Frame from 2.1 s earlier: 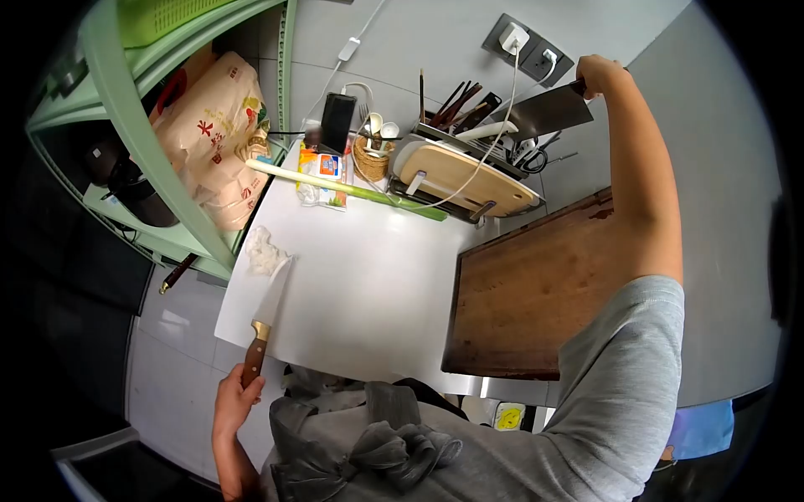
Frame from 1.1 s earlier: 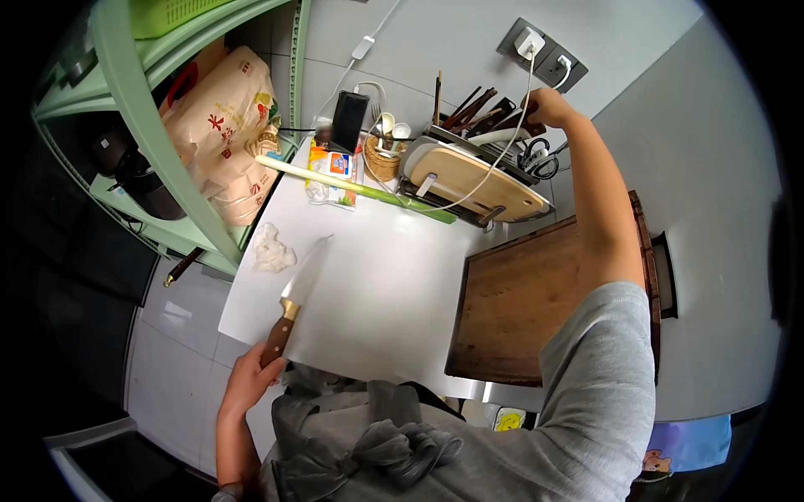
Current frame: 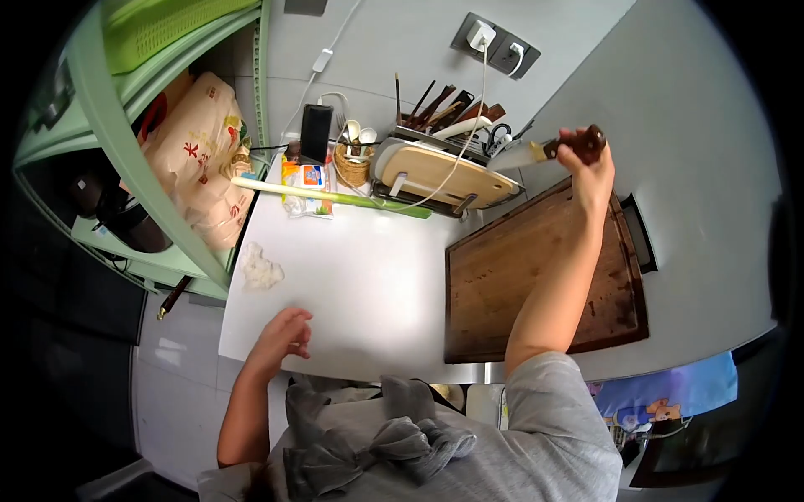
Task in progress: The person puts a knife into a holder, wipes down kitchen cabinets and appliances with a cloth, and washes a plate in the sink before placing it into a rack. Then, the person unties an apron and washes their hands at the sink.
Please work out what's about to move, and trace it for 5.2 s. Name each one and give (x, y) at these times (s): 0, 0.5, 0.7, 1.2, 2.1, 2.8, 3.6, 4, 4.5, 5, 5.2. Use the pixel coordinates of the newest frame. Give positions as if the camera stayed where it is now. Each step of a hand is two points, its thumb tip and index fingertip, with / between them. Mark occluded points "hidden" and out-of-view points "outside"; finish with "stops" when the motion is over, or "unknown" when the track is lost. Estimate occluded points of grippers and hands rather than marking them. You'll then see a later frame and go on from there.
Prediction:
pointed knife with wooden handle: (536, 153) (519, 125) (512, 127) (514, 129) (478, 141) hidden hidden hidden hidden hidden hidden
pink cleaning cloth: hidden hidden hidden hidden hidden hidden (560, 467) (560, 467) (560, 462) (591, 463) (595, 460)
left hand: (302, 318)/(310, 320) (250, 349)/(259, 348) (251, 349)/(258, 347) (255, 350)/(259, 344) (254, 343)/(262, 343) (400, 375)/(398, 378) (535, 475)/(531, 474) (580, 461)/(577, 462) (576, 435)/(572, 434) (599, 449)/(591, 458) (596, 450)/(593, 457)
right hand: (565, 146)/(576, 133) (547, 116)/(553, 103) (540, 118)/(543, 104) (537, 115)/(538, 104) (479, 166)/(480, 164) (465, 483)/(466, 483) outside outside (561, 464)/(568, 465) (591, 466)/(596, 465) (597, 462)/(599, 461)

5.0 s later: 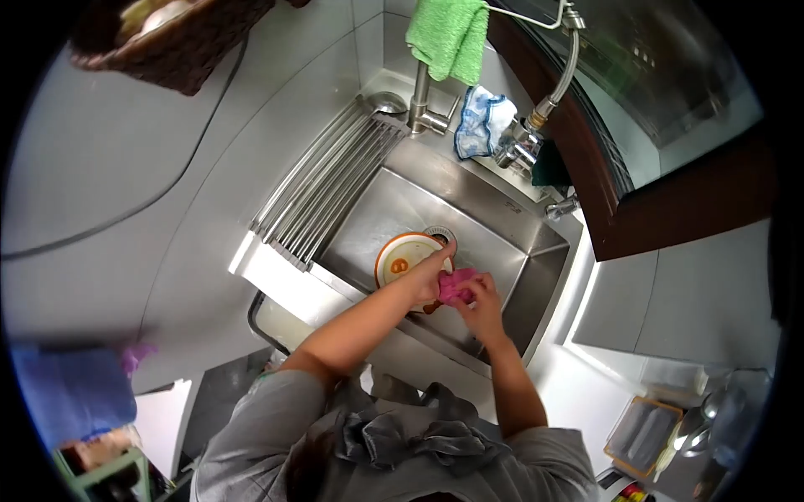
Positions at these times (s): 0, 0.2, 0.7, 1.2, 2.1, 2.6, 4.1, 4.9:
pink cleaning cloth: (457, 286) (463, 272) (471, 253) (486, 265) (510, 286) (497, 315) (412, 270) (68, 267)
left hand: (453, 247)/(466, 265) (454, 248)/(468, 259) (495, 276)/(485, 254) (493, 240)/(484, 244) (466, 289)/(466, 272) (499, 291)/(506, 273) (303, 365)/(298, 339) (219, 436)/(214, 425)
right hand: (454, 298)/(461, 290) (457, 285)/(460, 277) (437, 264)/(446, 237) (487, 236)/(469, 233) (544, 278)/(533, 273) (520, 319)/(530, 305) (386, 265)/(367, 262) (66, 293)/(45, 262)

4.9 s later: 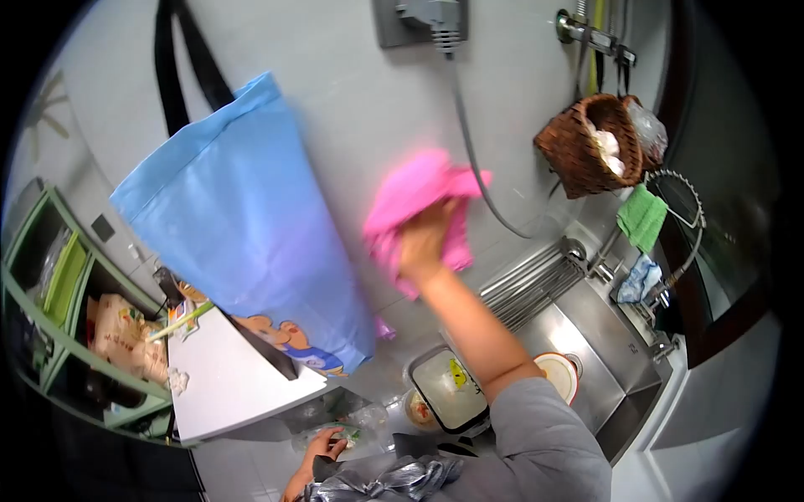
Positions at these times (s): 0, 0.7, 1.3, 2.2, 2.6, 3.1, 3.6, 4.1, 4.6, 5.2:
pink cleaning cloth: (418, 213) (452, 289) (501, 262) (358, 357) (316, 396) (255, 394) (177, 438) (152, 408) (132, 480) hidden
left hand: (346, 442)/(342, 430) (380, 429)/(373, 417) (388, 434)/(379, 426) outside outside outside outside outside outside unknown
right hand: (384, 226)/(398, 186) (415, 278)/(429, 249) (481, 244)/(494, 233) (353, 353)/(346, 332) (316, 400)/(302, 404) (239, 391)/(250, 365) (186, 443)/(176, 438) (156, 412)/(146, 403) (119, 465)/(122, 471) unknown

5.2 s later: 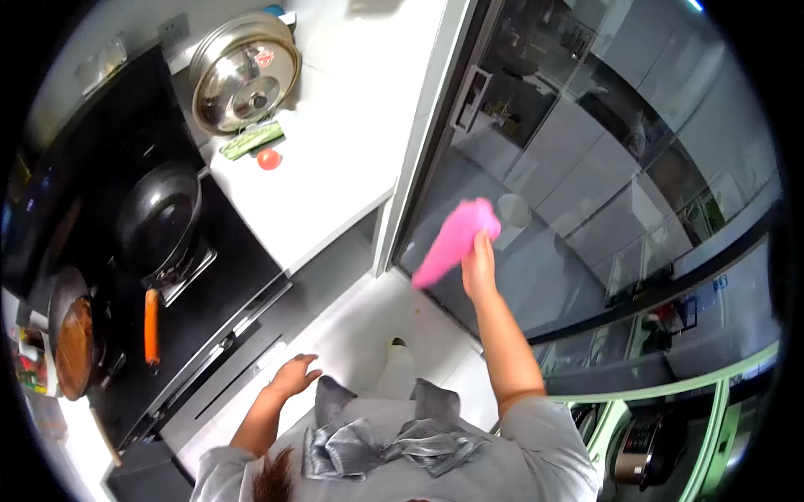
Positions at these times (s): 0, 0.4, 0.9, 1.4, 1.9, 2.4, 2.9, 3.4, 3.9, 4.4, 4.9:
pink cleaning cloth: (457, 238) outside (442, 82) (455, 14) (405, 155) (358, 176) (348, 193) (266, 265) (222, 332) (202, 361) (145, 421)
left hand: (320, 373)/(316, 358) (341, 313)/(328, 303) (355, 304)/(340, 300) (356, 317)/(342, 312) (326, 396)/(311, 392) (323, 419)/(308, 418) (332, 389)/(322, 393) (354, 400)/(344, 410) (376, 434)/(368, 443) (408, 478)/(405, 484) outside
right hand: (484, 231)/(469, 220) outside (410, 90)/(418, 76) (432, 16)/(445, 1) (393, 164)/(395, 155) (353, 181)/(353, 166) (354, 203)/(338, 193) (286, 282)/(267, 293) (238, 328)/(237, 322) (222, 363)/(216, 361) (154, 425)/(151, 424)

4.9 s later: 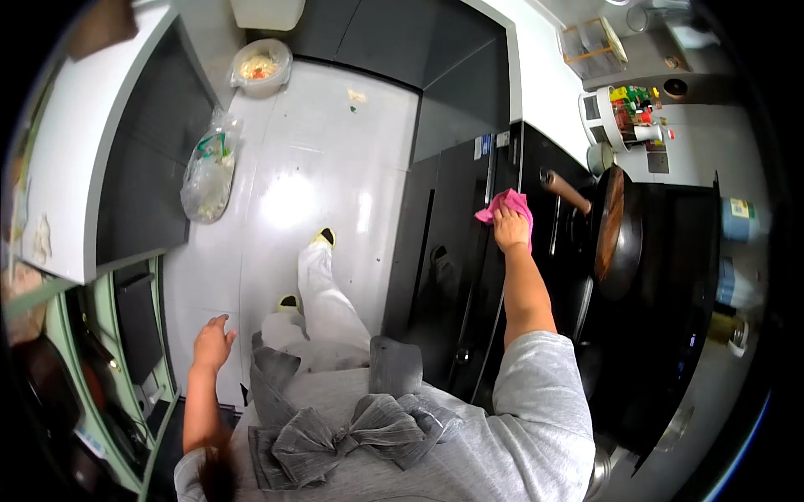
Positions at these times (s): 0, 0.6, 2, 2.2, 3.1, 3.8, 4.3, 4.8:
pink cleaning cloth: (507, 212) (477, 149) (452, 240) (464, 189) (461, 204) (439, 345) (436, 349) (465, 371)
left hand: (233, 332)/(225, 315) (279, 220)/(279, 208) (357, 193)/(363, 187) (358, 194)/(365, 188) (362, 202)/(370, 197) (365, 213)/(372, 208) stops
right hand: (495, 217)/(498, 210) (467, 135)/(474, 133) (451, 229)/(465, 225) (463, 183)/(474, 174) (455, 201)/(468, 193) (453, 346)/(462, 349) (444, 345)/(448, 359) (459, 363)/(467, 368)

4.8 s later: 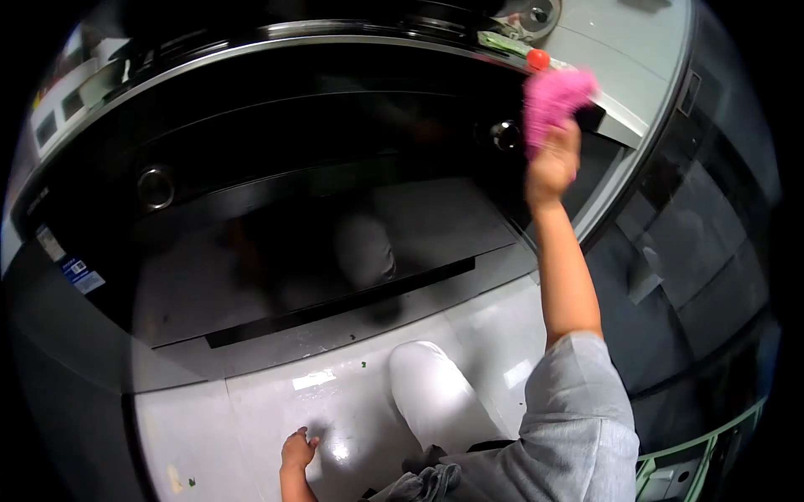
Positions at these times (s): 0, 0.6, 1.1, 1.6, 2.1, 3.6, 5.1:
pink cleaning cloth: (554, 107) (575, 152) (430, 239) (502, 253) (401, 314) (393, 313) (459, 276)
left hand: (317, 440)/(303, 429) (320, 445)/(306, 434) (323, 454)/(309, 443) (329, 458)/(315, 445) (319, 453)/(304, 441) (308, 453)/(293, 443) (326, 444)/(313, 432)
right hand: (540, 129)/(545, 106) (565, 139)/(561, 137) (407, 245)/(443, 204) (513, 229)/(508, 227) (419, 291)/(407, 282) (405, 293)/(392, 295) (454, 282)/(451, 275)

